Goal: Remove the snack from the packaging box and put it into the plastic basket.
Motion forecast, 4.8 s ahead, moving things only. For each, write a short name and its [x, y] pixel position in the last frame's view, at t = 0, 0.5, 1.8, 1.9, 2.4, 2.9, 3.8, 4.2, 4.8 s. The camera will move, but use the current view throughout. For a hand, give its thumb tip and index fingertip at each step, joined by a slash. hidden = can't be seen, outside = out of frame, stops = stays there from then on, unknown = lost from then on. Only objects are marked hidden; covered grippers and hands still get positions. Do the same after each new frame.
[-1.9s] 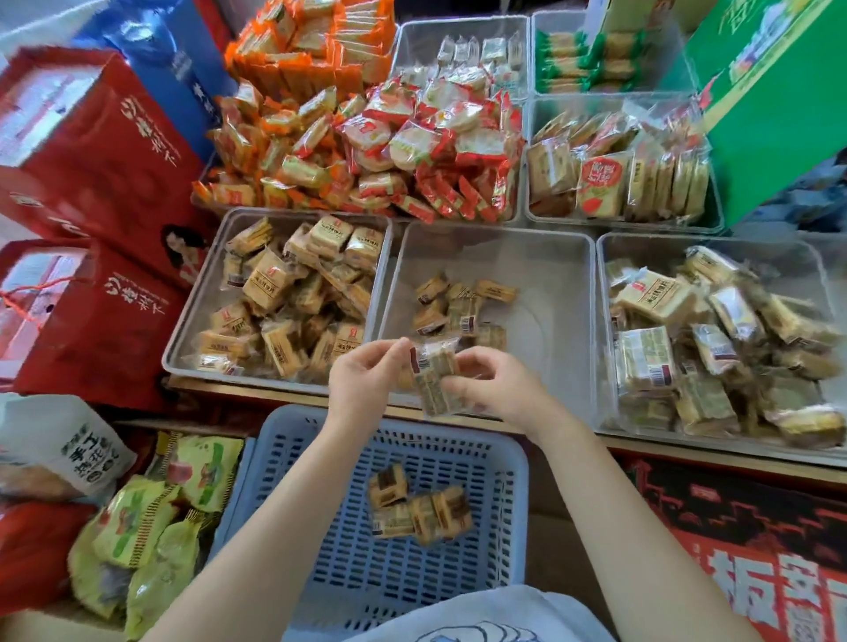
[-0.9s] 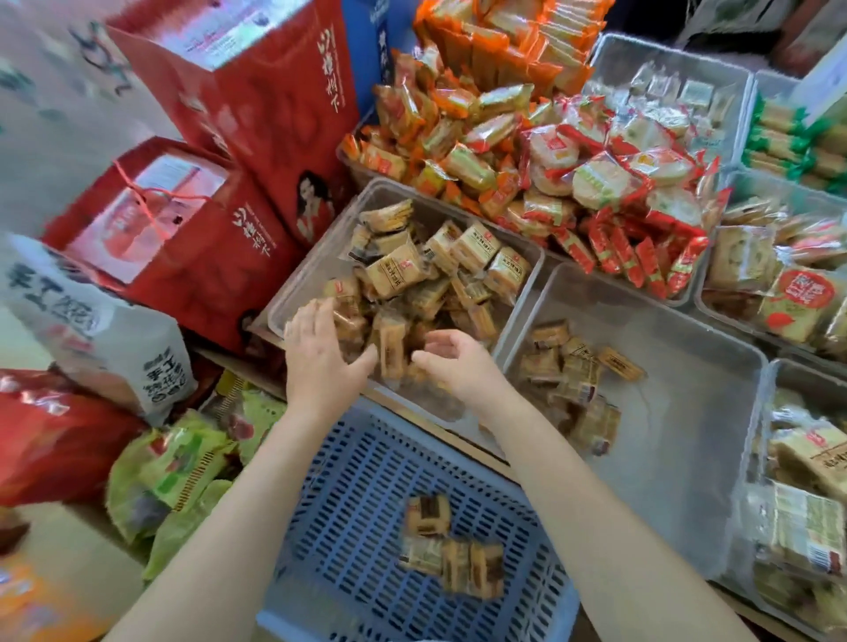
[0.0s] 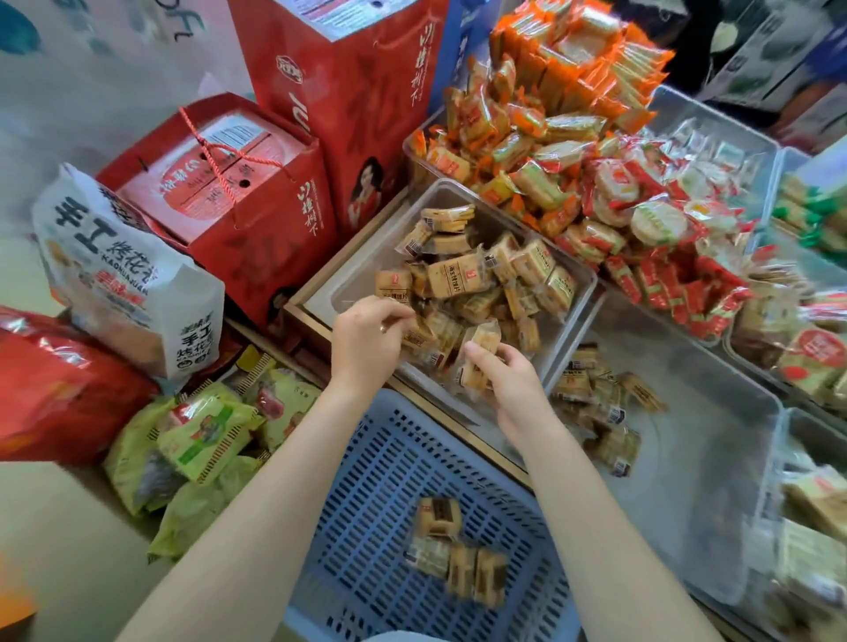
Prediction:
clear-wrapped tan cracker packet: [416, 334] [492, 473] outside outside outside outside [529, 581] [507, 550] [508, 495]
clear-wrapped tan cracker packet: [479, 357] [545, 531] outside outside outside outside [585, 610] [574, 570] [556, 529]
left hand: [407, 321]/[411, 313] [468, 438]/[470, 423] outside outside outside outside/[628, 592] [533, 511]/[524, 529] [539, 534]/[524, 501] [547, 523]/[507, 458]
right hand: [466, 342]/[473, 342] [519, 447]/[521, 453] outside outside outside outside [562, 515]/[551, 529] [561, 497]/[565, 478] [551, 482]/[551, 470]

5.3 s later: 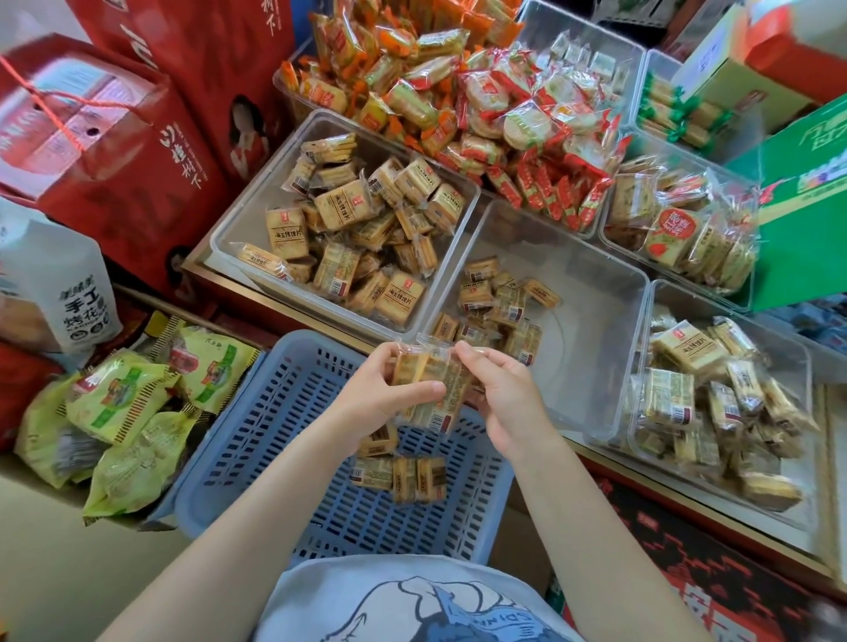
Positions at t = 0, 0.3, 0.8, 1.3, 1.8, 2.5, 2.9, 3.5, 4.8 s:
clear-wrapped tan cracker packet: [413, 381] [419, 380] [427, 343] [384, 355] [404, 363] [418, 351] [437, 347] [504, 301] hidden
clear-wrapped tan cracker packet: [446, 393] [454, 388] [412, 388] [441, 374] [433, 394] [432, 407] [457, 397] [502, 322] [464, 322]
clear-wrapped tan cracker packet: [263, 261] [263, 261] [263, 261] [263, 261] [263, 261] [263, 261] [263, 261] [263, 261] [282, 266]
left hand: [448, 388]/[424, 356] [445, 394]/[430, 360] [433, 336]/[397, 339] [401, 336]/[373, 324] [450, 393]/[418, 340] [441, 356]/[431, 343] [451, 348]/[444, 339] [469, 292]/[461, 295] [299, 260]/[272, 237]
right hand: [456, 345]/[446, 356] [469, 345]/[464, 355] [435, 379]/[447, 371] [461, 356]/[463, 368] [463, 353]/[464, 360] [459, 360]/[463, 367] [484, 341]/[478, 346] [494, 322]/[507, 313] [336, 258]/[359, 263]

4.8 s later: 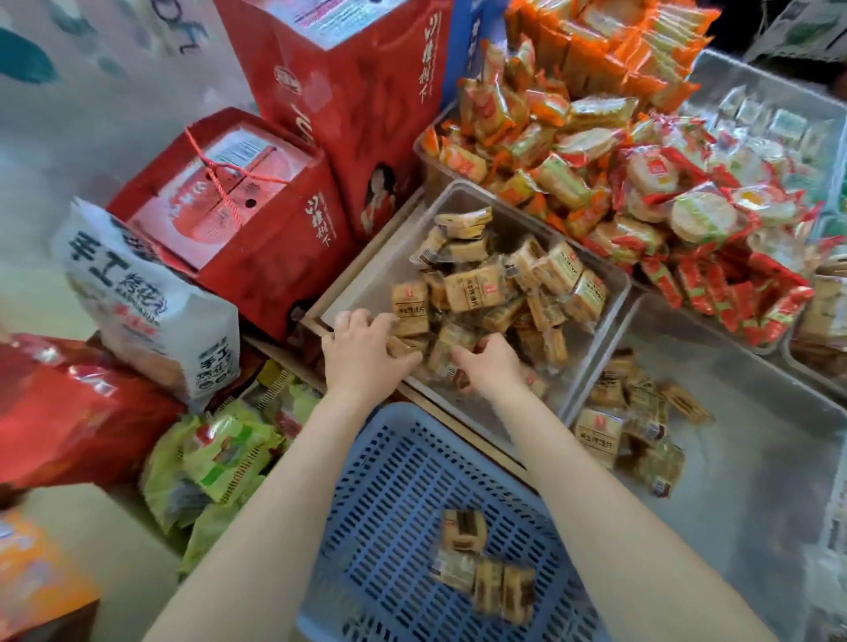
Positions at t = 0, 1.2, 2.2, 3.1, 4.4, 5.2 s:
clear-wrapped tan cracker packet: [400, 348] [463, 424] outside [494, 584] outside [487, 603]
clear-wrapped tan cracker packet: [451, 348] [529, 433] outside outside outside outside
left hand: [419, 347]/[393, 315] [446, 360]/[446, 375] [519, 596]/[519, 623] [490, 552]/[489, 531] outside outside/[483, 517]
right hand: [455, 343]/[475, 347] [533, 407]/[525, 367] [549, 599]/[556, 623] [547, 615]/[560, 612] [585, 638]/[576, 641] [535, 638]/[560, 580]

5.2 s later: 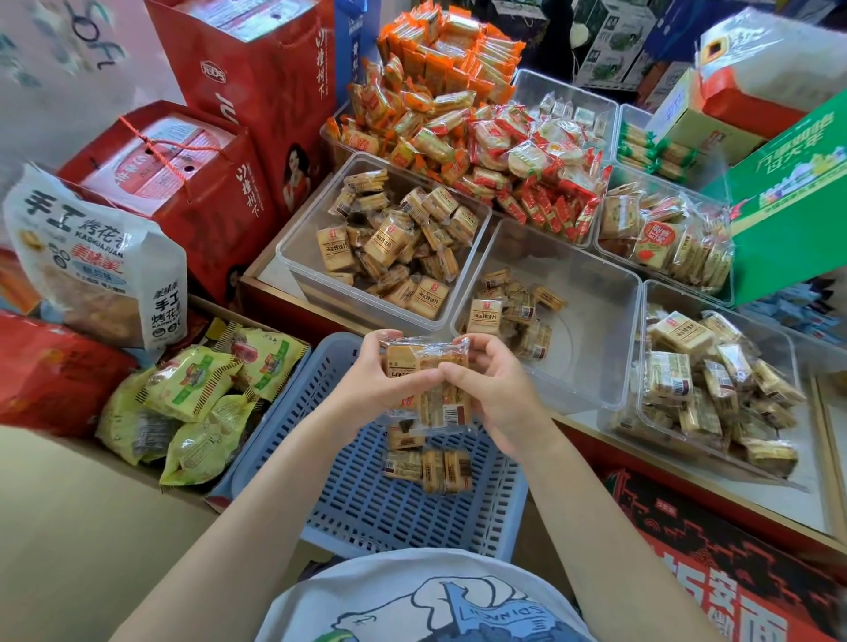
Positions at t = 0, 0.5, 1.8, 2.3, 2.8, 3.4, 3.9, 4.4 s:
clear-wrapped tan cracker packet: [410, 367] [422, 367] [428, 335] [401, 343] [426, 347] [487, 295] [516, 268] hidden
clear-wrapped tan cracker packet: [445, 400] [448, 400] [428, 384] [447, 385] [437, 388] [480, 317] [515, 278] [501, 268]
left hand: [444, 373]/[404, 337] [455, 397]/[428, 333] [434, 334]/[423, 338] [417, 329]/[396, 320] [464, 383]/[434, 333] [484, 300]/[475, 308] [485, 285]/[466, 256] [494, 284]/[467, 254]
right hand: [439, 366]/[452, 340] [446, 362]/[450, 357] [450, 361]/[460, 361] [468, 338]/[466, 359] [457, 340]/[457, 345] [486, 308]/[471, 314] [521, 264]/[521, 269] [492, 281]/[520, 280]

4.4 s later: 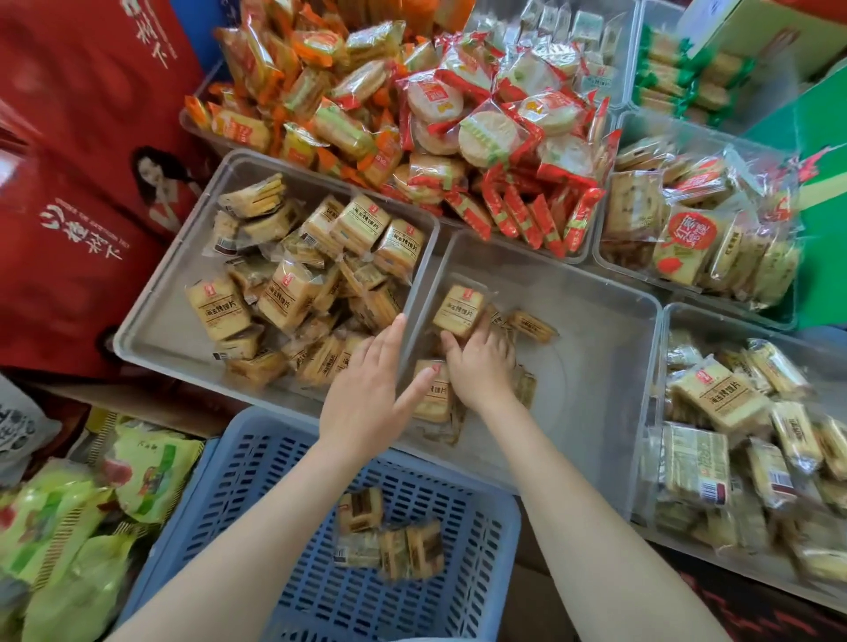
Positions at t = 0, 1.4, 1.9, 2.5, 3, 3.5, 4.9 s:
clear-wrapped tan cracker packet: [287, 294] [248, 305] [219, 362] [285, 536] [284, 615] [271, 634] outside
clear-wrapped tan cracker packet: hidden [304, 294] [298, 345] [335, 581] [365, 638] outside outside
left hand: [432, 366]/[398, 308] [237, 290]/[226, 300] [206, 341]/[204, 341] [320, 573]/[290, 506] [291, 606]/[302, 545] [272, 636]/[289, 574] [289, 623]/[274, 632]
right hand: [445, 329]/[489, 312] [306, 284]/[308, 299] [312, 368]/[308, 372] [347, 530]/[343, 526] [398, 578]/[382, 592] [319, 593]/[325, 587] [325, 614]/[328, 603]

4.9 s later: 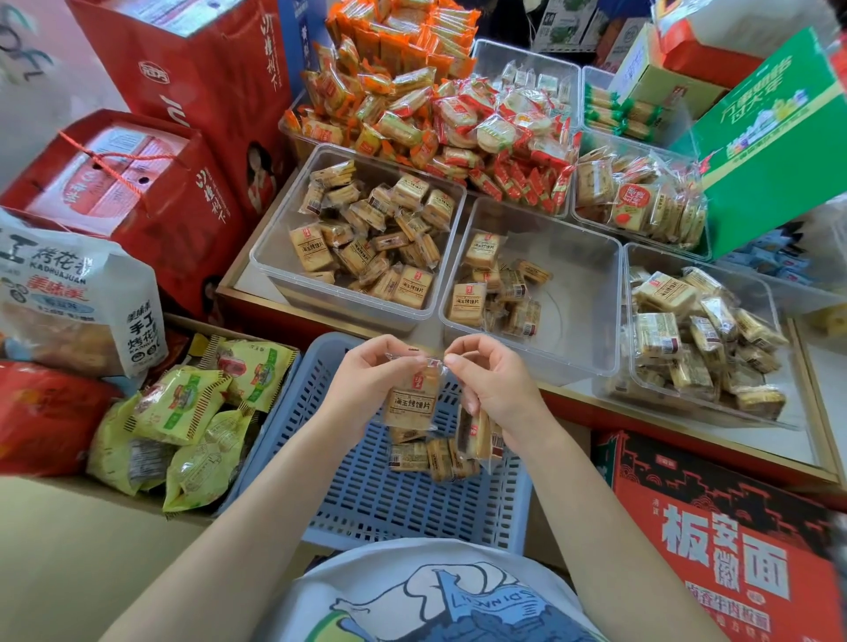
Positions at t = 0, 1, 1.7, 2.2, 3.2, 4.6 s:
clear-wrapped tan cracker packet: [413, 394] [408, 338] [417, 373] [424, 389] [421, 370] [414, 338]
clear-wrapped tan cracker packet: [479, 434] [481, 418] [483, 413] [481, 413] [447, 389] [406, 369]
left hand: [427, 361]/[417, 369] [395, 325]/[387, 322] [437, 356]/[431, 335] [421, 338]/[425, 354] [451, 401]/[425, 340] [407, 327]/[389, 324]
right hand: [448, 356]/[446, 357] [434, 343]/[440, 335] [440, 341]/[443, 338] [445, 335]/[446, 341] [450, 328]/[448, 334] [438, 352]/[443, 348]

